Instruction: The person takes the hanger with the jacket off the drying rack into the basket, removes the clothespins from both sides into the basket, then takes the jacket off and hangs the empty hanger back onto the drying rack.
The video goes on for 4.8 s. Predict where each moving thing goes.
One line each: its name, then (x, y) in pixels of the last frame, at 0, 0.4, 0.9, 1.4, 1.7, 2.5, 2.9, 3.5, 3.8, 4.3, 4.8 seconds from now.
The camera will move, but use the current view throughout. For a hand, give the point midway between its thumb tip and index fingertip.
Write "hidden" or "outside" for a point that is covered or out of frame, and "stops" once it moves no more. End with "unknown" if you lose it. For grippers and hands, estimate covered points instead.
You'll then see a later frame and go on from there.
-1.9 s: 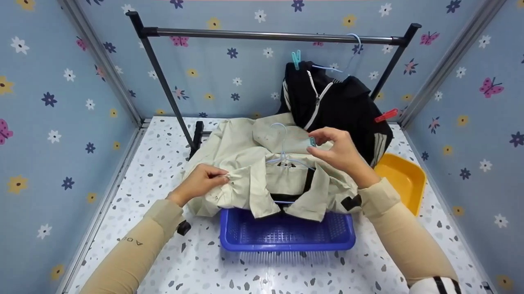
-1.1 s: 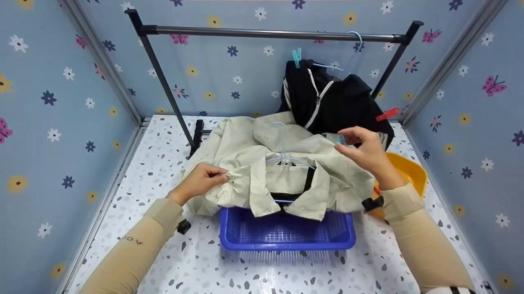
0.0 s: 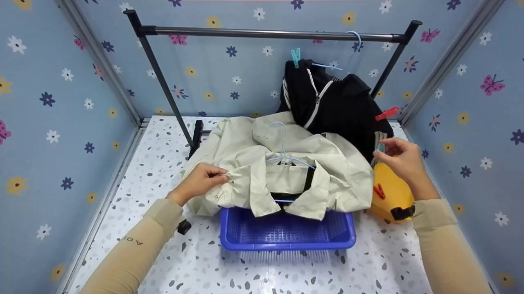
teal clothespin: (381, 148) (393, 152) (399, 157) (397, 163) (393, 170) (389, 186) (388, 190) (392, 192) stops
right hand: (370, 145) (381, 148) (387, 153) (384, 160) (382, 167) (380, 182) (379, 185) (384, 180) (389, 171) (399, 160) (406, 150)

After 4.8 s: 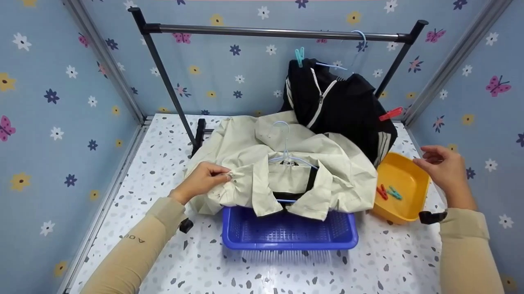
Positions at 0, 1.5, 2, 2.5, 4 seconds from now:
right hand: (409, 151) (350, 141) (317, 146) (295, 153) (280, 155)

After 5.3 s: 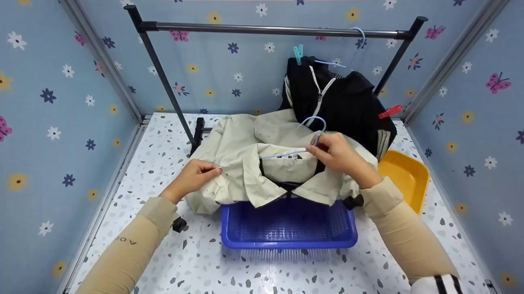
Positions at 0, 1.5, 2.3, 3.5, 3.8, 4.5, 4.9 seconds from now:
light blue wire hanger: (305, 152) (307, 151) (317, 147) (287, 142) (283, 121) (300, 80) (299, 75)
left hand: (216, 168) (231, 161) (227, 162) (235, 164) (235, 166) stops
right hand: (304, 146) (307, 146) (316, 141) (299, 129) (298, 109) (314, 65) (307, 55)

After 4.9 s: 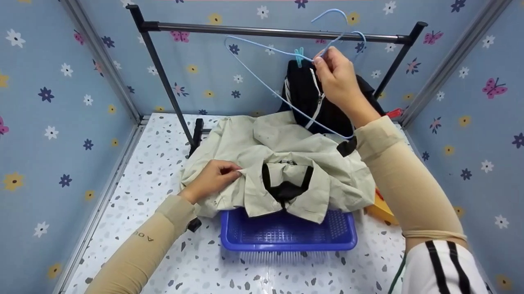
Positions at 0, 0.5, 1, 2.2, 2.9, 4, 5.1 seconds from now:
light blue wire hanger: (301, 78) (279, 69) (264, 70) (268, 81) (270, 89) stops
left hand: (237, 170) (237, 170) (238, 169) (237, 170) (237, 170) (221, 151) (202, 160)
right hand: (309, 57) (285, 51) (267, 59) (270, 73) (288, 79) (328, 130) (335, 146)

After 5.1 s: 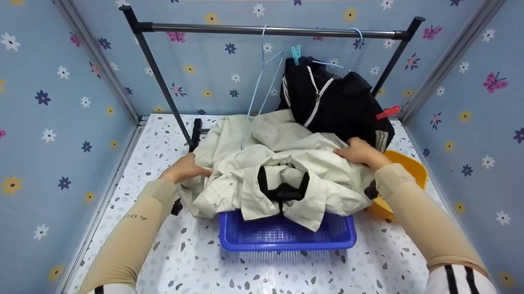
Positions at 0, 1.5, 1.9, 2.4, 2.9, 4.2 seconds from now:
beige jacket: (277, 169) (280, 170) (280, 173) (278, 181) stops
left hand: (201, 160) (201, 140) (212, 142) (234, 168) (253, 193) (225, 137)
right hand: (334, 144) (327, 128) (313, 153) (298, 192) (293, 207) (292, 129)

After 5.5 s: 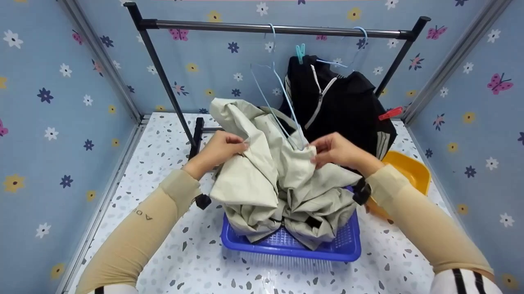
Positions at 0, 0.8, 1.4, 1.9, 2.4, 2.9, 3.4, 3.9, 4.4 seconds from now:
beige jacket: (278, 176) (286, 186) (282, 189) (286, 198) (295, 203) (297, 203) (296, 203) (290, 205) (281, 204)
left hand: (243, 143) (260, 183) (262, 189) (253, 168) (261, 198) (260, 202) (260, 201) (263, 197) (240, 186)
right hand: (302, 154) (301, 175) (282, 179) (291, 200) (301, 187) (339, 165) (327, 156) (286, 189) (280, 209)

